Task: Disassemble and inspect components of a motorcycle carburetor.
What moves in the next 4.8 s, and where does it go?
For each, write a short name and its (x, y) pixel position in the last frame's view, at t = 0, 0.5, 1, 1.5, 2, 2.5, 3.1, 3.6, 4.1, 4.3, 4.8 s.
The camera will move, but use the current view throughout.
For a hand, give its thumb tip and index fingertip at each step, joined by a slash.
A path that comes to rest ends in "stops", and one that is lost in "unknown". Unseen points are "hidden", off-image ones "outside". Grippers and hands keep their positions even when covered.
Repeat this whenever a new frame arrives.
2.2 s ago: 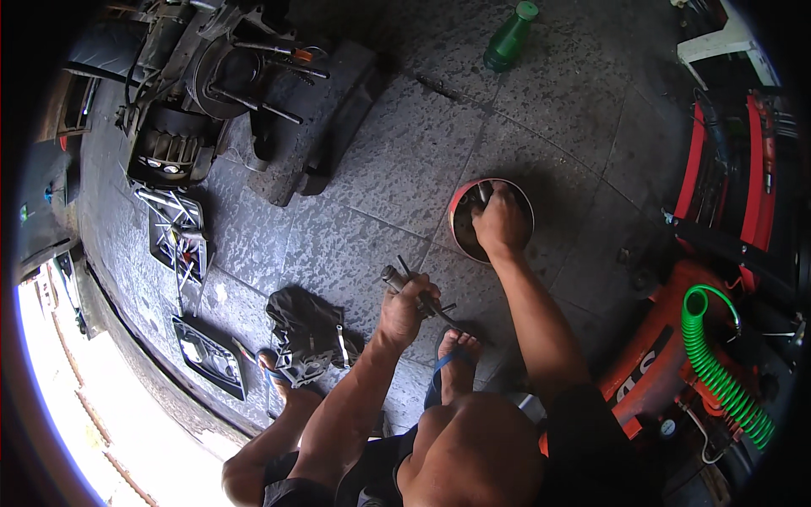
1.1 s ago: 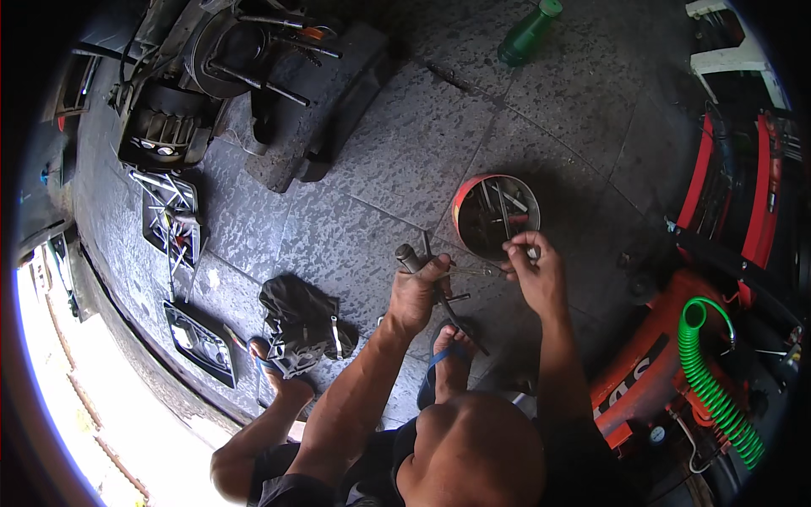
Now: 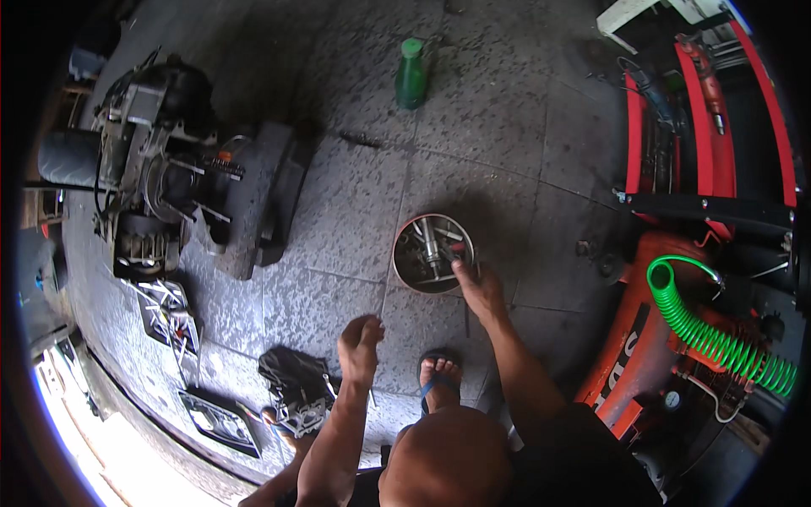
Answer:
round red tool tin: (432, 252) (483, 225) (743, 132) hidden hidden hidden hidden hidden hidden hidden hidden
bunch of metal tools and rods: (431, 247) (479, 216) hidden hidden hidden hidden hidden hidden hidden hidden hidden
small silver adjustable wrench: hidden hidden hidden hidden hidden hidden (342, 467) (347, 413) (315, 402) (306, 406) (303, 404)
left hand: (371, 318)/(375, 315) (347, 349)/(351, 349) (351, 354)/(355, 353) (319, 363)/(319, 359) (212, 401)/(212, 390) (277, 390)/(282, 381) (297, 415)/(298, 406) (298, 401)/(299, 395) stops
right hand: (464, 257)/(469, 268) (507, 244)/(498, 247) (735, 141)/(732, 136) (711, 119)/(704, 116) unknown

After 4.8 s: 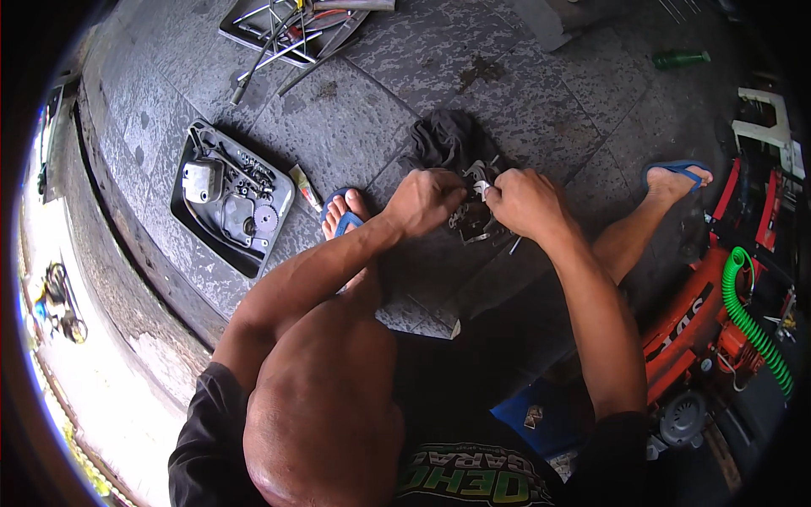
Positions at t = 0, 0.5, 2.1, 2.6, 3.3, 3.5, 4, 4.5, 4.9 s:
right hand: (487, 187)/(503, 191) (490, 182)/(508, 185) (492, 181)/(505, 183) (492, 178)/(505, 179) (489, 178)/(503, 178) (488, 175)/(501, 174) stops

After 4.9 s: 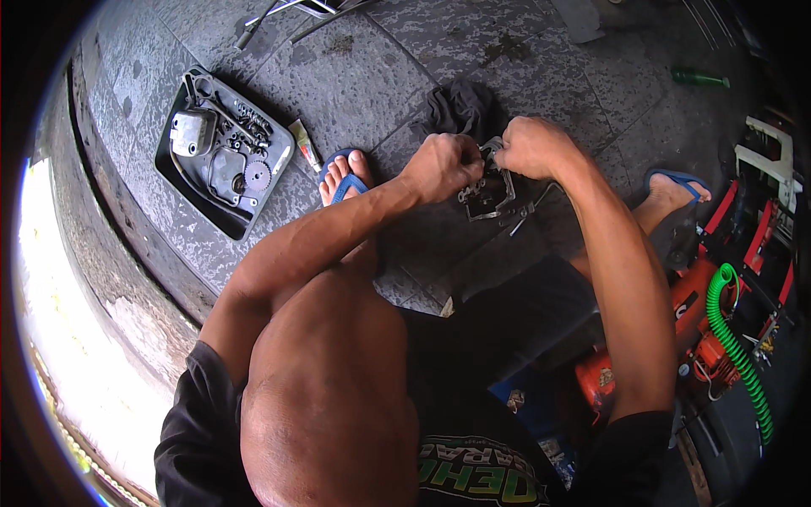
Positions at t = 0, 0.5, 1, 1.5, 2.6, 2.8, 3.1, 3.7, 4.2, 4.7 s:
right hand: (506, 151)/(516, 151) (506, 152)/(518, 150) (504, 151)/(520, 152) (505, 148)/(520, 152) (507, 149)/(522, 163) (505, 150)/(519, 164) (503, 152)/(518, 162) (512, 157)/(516, 156) (508, 155)/(527, 168) (505, 155)/(521, 163)

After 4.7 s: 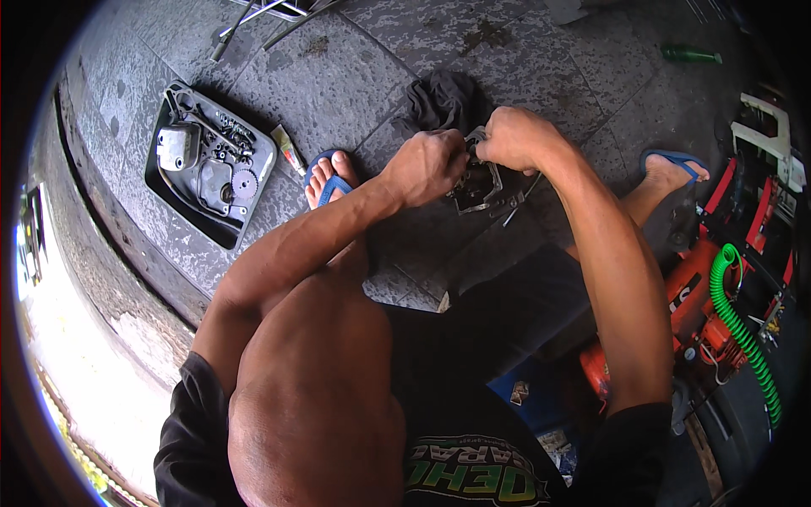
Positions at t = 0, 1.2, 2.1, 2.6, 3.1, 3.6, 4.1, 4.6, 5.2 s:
small silver adjustable wrench: (478, 148) (501, 151) (490, 140) (489, 130) (491, 131) (485, 135) (486, 137) (485, 140) (476, 145)
long L-shaped hex key: (521, 200) (521, 200) (521, 200) (532, 204) (419, 221) (431, 207) (437, 209) (448, 215) (438, 217)
dark metal cylinder head: (475, 179) (472, 180) (444, 161) stops
left hand: (465, 155)/(455, 150) (463, 154)/(456, 148) (456, 264)/(464, 248) (506, 197)/(496, 182) (423, 215)/(412, 208) (431, 165)/(427, 169) (433, 165)/(429, 174) (443, 164)/(442, 182) (435, 167)/(431, 185)
right hand: (490, 145)/(507, 151) (491, 146)/(494, 141) (487, 133)/(490, 137) (484, 126)/(485, 135) (490, 125)/(492, 133) (488, 126)/(491, 133) (490, 125)/(492, 134) (486, 133)/(490, 136) (474, 137)/(482, 137)

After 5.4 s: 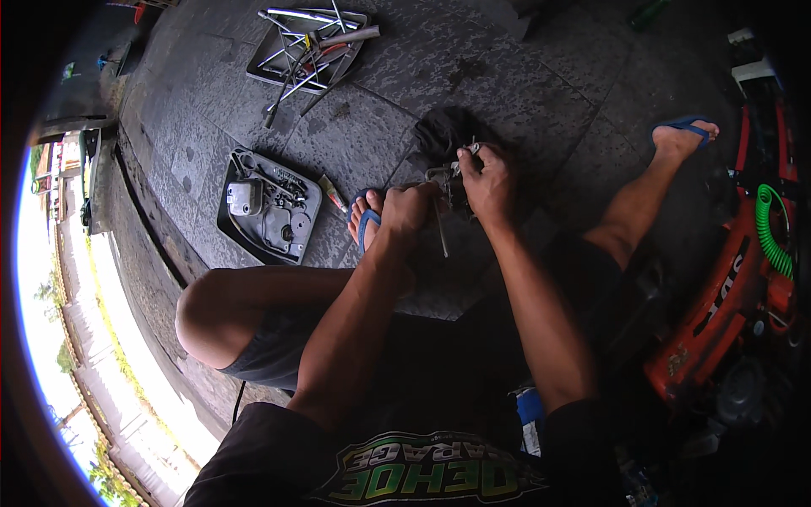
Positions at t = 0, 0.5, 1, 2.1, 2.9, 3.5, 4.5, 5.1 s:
long L-shaped hex key: (437, 213) (436, 211) (439, 204) (426, 160) (446, 123) (431, 125) (429, 126) (422, 129)
left hand: (435, 184)/(436, 201) (435, 186)/(435, 200) (431, 173)/(439, 181) (431, 156)/(434, 163) (443, 151)/(444, 157) (433, 148)/(435, 151) stops
right hand: (462, 149)/(470, 154) (466, 146)/(474, 154) (466, 144)/(474, 149) (472, 142)/(478, 148) (471, 143)/(478, 149) (468, 145)/(477, 151) (477, 144)/(480, 152) (472, 134)/(476, 143)

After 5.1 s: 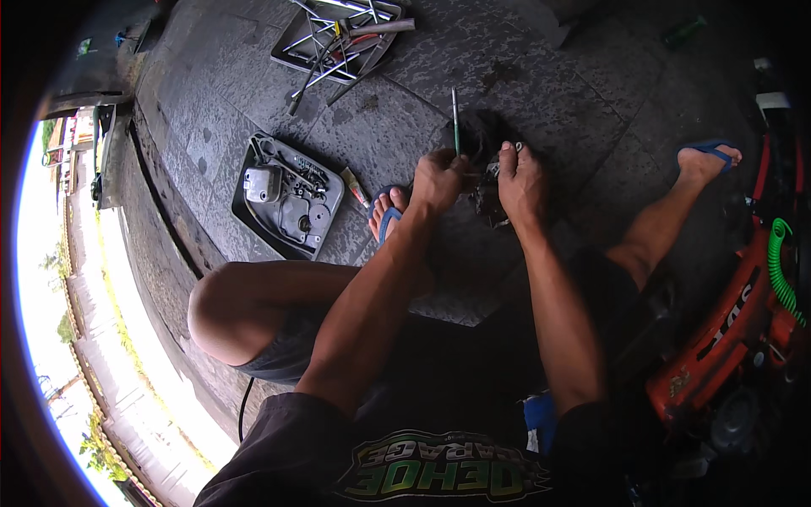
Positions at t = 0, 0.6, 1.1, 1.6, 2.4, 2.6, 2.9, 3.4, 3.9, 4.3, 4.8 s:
small silver adjustable wrench: (508, 155) (504, 168) (502, 167) (504, 166) (508, 160) (507, 160) (504, 164) (495, 170) (523, 164) stops
long L-shaped hex key: (457, 132) (456, 134) (452, 142) (458, 139) (474, 132) (482, 148) (479, 213) (473, 208) (455, 223) stops
left hand: (464, 152)/(468, 158) (463, 152)/(466, 155) (460, 154)/(466, 160) (466, 152)/(470, 161) (476, 171)/(474, 167) (475, 173)/(475, 168) (455, 179)/(477, 172) (457, 182)/(457, 180) (463, 167)/(461, 172) (476, 167)/(469, 174) (477, 170)/(472, 171)
right hand: (506, 141)/(508, 150) (501, 158)/(503, 160) (500, 157)/(502, 159) (503, 155)/(504, 158) (505, 151)/(504, 157) (505, 151)/(504, 157) (504, 154)/(503, 158) (494, 161)/(496, 162) (537, 149)/(525, 156) stops

